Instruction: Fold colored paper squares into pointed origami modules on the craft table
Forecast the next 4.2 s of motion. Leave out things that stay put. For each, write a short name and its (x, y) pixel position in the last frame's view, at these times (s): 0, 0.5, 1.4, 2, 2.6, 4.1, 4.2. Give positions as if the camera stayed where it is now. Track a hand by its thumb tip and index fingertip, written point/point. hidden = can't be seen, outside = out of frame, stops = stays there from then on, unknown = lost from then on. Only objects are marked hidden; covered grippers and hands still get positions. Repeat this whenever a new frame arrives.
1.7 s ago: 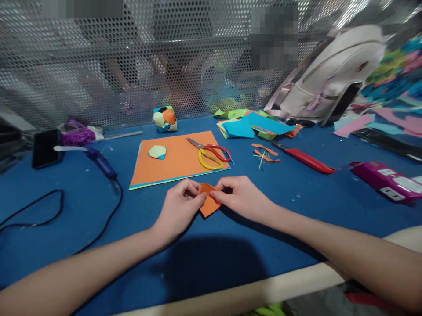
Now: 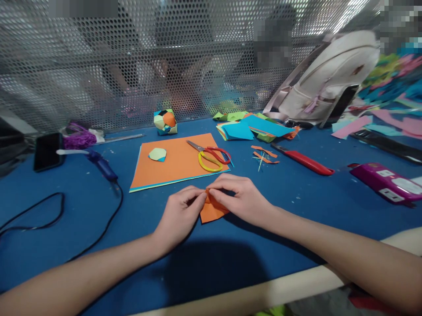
left hand: (207, 194)/(213, 202) (209, 197)/(215, 205) (205, 192)/(208, 196) (205, 193)/(201, 198) (209, 198)/(208, 197) (203, 193)/(202, 200) (203, 193)/(201, 199)
right hand: (213, 190)/(207, 196) (213, 193)/(211, 201) (212, 193)/(211, 198) (214, 197)/(213, 203) (216, 199)/(215, 205) (213, 193)/(204, 197) (212, 196)/(204, 192)

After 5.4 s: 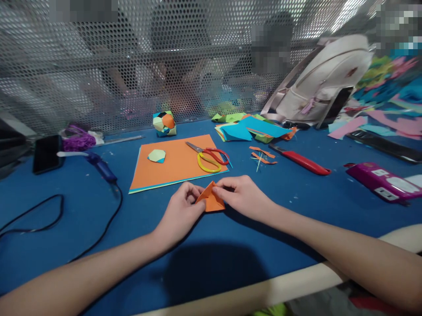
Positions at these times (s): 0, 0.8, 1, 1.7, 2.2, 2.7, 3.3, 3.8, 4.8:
small folded orange paper: (212, 198) (211, 200) (211, 201) (211, 205) (211, 210) (206, 203) (209, 205) (211, 207) (201, 194)
left hand: (208, 200)/(202, 198) (206, 193)/(215, 197) (207, 194)/(215, 199) (210, 196)/(210, 204) (210, 199)/(208, 208) (209, 194)/(206, 200) (209, 196)/(206, 204) (209, 197)/(205, 206) (199, 186)/(195, 196)
right hand: (216, 188)/(219, 201) (213, 187)/(212, 198) (212, 187)/(212, 197) (210, 191)/(210, 199) (209, 193)/(204, 197) (212, 192)/(214, 203) (210, 193)/(206, 199) (209, 189)/(207, 195) (212, 190)/(219, 204)

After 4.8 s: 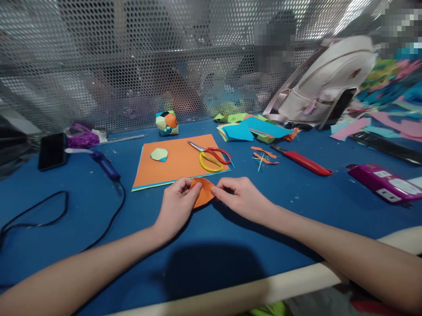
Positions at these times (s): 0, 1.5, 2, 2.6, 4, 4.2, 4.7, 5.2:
small folded orange paper: (203, 192) (203, 195) (203, 194) (208, 196) (207, 197) (207, 200) (206, 202) (206, 206)
left hand: (202, 184)/(197, 194) (209, 192)/(208, 188) (205, 190)/(204, 187) (207, 188)/(212, 195) (207, 193)/(210, 192) (207, 196)/(208, 194) (208, 198)/(209, 193) (207, 188)/(213, 192)
right hand: (214, 189)/(221, 202) (211, 188)/(215, 195) (210, 192)/(217, 199) (213, 188)/(218, 196) (215, 190)/(217, 199) (214, 192)/(216, 201) stops

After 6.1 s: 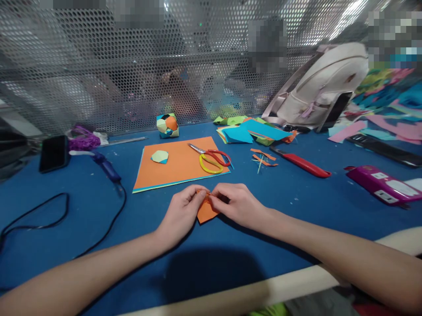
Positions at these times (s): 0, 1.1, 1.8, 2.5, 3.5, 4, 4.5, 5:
small folded orange paper: (207, 208) (207, 206) (207, 200) (205, 198) (205, 200) (210, 189) stops
left hand: (207, 191)/(211, 196) (208, 192)/(210, 199) (207, 194)/(208, 200) (205, 193)/(205, 196) (208, 194)/(206, 193) (189, 175)/(199, 176) (186, 168)/(196, 170) (190, 190)/(194, 187)
right hand: (212, 196)/(216, 206) (213, 196)/(216, 204) (214, 192)/(218, 202) (214, 194)/(218, 203) (214, 194)/(219, 202) (220, 175)/(226, 190) (234, 161)/(229, 179) (230, 165)/(228, 182)

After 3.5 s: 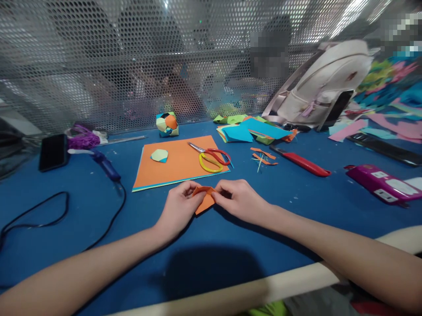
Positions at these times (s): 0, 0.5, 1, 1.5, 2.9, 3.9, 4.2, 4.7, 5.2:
small folded orange paper: (205, 199) (209, 188) stops
blue hot glue gun: (106, 164) (106, 164) (106, 164) (106, 164) (106, 164) (90, 167) stops
left hand: (208, 193)/(205, 192) (189, 174)/(198, 175) (185, 167)/(196, 169) (190, 189)/(194, 186) (127, 175)/(125, 185) (96, 180)/(91, 178) (86, 182)/(79, 181) (169, 186)/(170, 190) (202, 185)/(200, 193)
right hand: (214, 193)/(218, 201) (219, 174)/(226, 188) (234, 160)/(229, 178) (230, 164)/(227, 181) (226, 169)/(226, 185) (225, 171)/(226, 186) (227, 172)/(227, 186) (225, 169)/(226, 184) (225, 173)/(226, 178)

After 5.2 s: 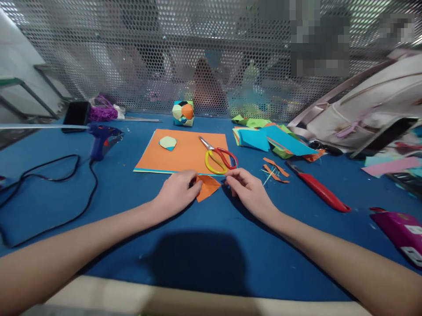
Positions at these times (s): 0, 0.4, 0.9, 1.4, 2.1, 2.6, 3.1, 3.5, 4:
small folded orange paper: (207, 188) (205, 192) (208, 203) (213, 210) (211, 210) (202, 185) stops
left hand: (200, 182)/(195, 189) (198, 184)/(196, 194) (207, 190)/(214, 196) (210, 197)/(219, 198) (209, 196)/(215, 195) (199, 175)/(203, 176) (192, 169)/(197, 169) (191, 187)/(197, 170) (190, 187)/(196, 170)
right hand: (226, 176)/(226, 182) (218, 192)/(216, 192) (217, 195)/(214, 197) (219, 196)/(217, 203) (217, 200)/(218, 206) (253, 149)/(251, 145) (249, 145)/(250, 145) (247, 147)/(249, 147) (246, 146)/(248, 140)

